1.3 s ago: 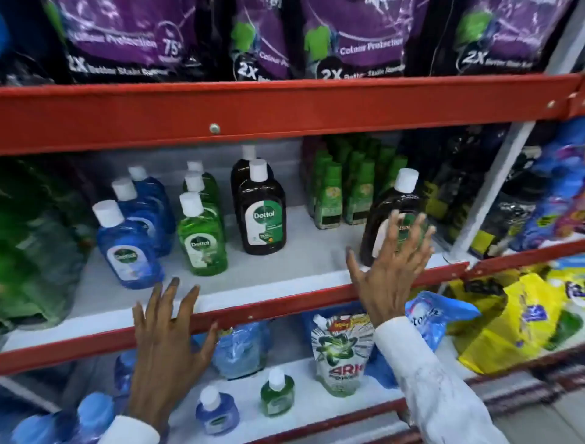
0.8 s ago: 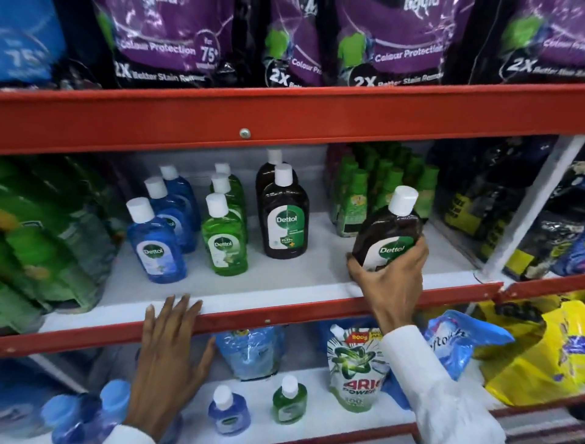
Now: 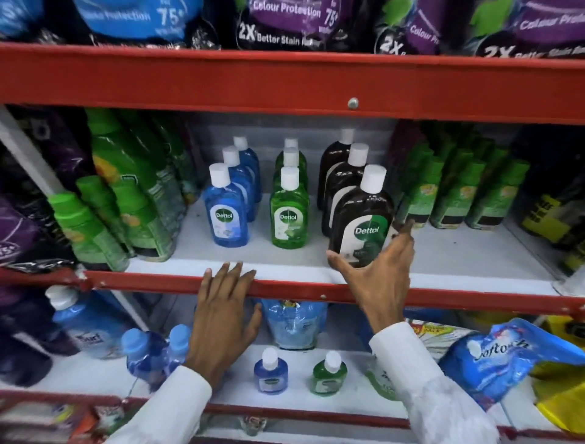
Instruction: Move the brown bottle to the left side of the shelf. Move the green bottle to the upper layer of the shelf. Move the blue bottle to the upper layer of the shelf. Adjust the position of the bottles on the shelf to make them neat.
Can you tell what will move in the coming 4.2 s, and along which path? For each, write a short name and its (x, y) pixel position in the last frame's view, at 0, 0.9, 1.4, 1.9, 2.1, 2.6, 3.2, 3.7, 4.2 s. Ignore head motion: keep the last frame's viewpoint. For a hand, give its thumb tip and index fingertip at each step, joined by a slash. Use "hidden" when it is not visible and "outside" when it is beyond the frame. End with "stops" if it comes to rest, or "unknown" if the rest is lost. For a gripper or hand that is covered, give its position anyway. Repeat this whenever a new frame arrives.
small green Dettol bottle: (329, 376) (311, 326) (285, 240) (279, 237) stops
small blue Dettol bottle: (271, 373) (271, 373) (271, 373) (271, 373) (271, 373) (267, 371) (210, 237) (219, 236) (226, 234)
left hand: (257, 308)/(250, 276) (231, 310)/(232, 275) (225, 312)/(225, 275) (216, 309)/(215, 269) (204, 313)/(208, 273) (199, 316)/(205, 272) (169, 318)/(175, 277) (192, 268)/(184, 244) (215, 258)/(209, 242)
right hand: (330, 251)/(405, 222) (309, 341)/(317, 302) (283, 238)/(295, 217) (287, 244)/(300, 203) (283, 324)/(276, 302) (263, 385)/(266, 362) (200, 237)/(208, 213) (210, 241)/(224, 203) (235, 256)/(240, 247)

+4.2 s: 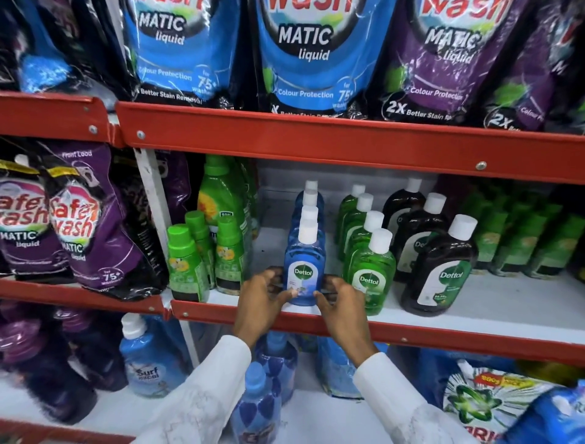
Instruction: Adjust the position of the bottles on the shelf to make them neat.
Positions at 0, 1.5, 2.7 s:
left hand: (298, 293)/(289, 277) (358, 299)/(350, 287) (420, 298)/(405, 287)
right hand: (316, 292)/(318, 283) (377, 300)/(382, 283) (452, 300)/(447, 284)

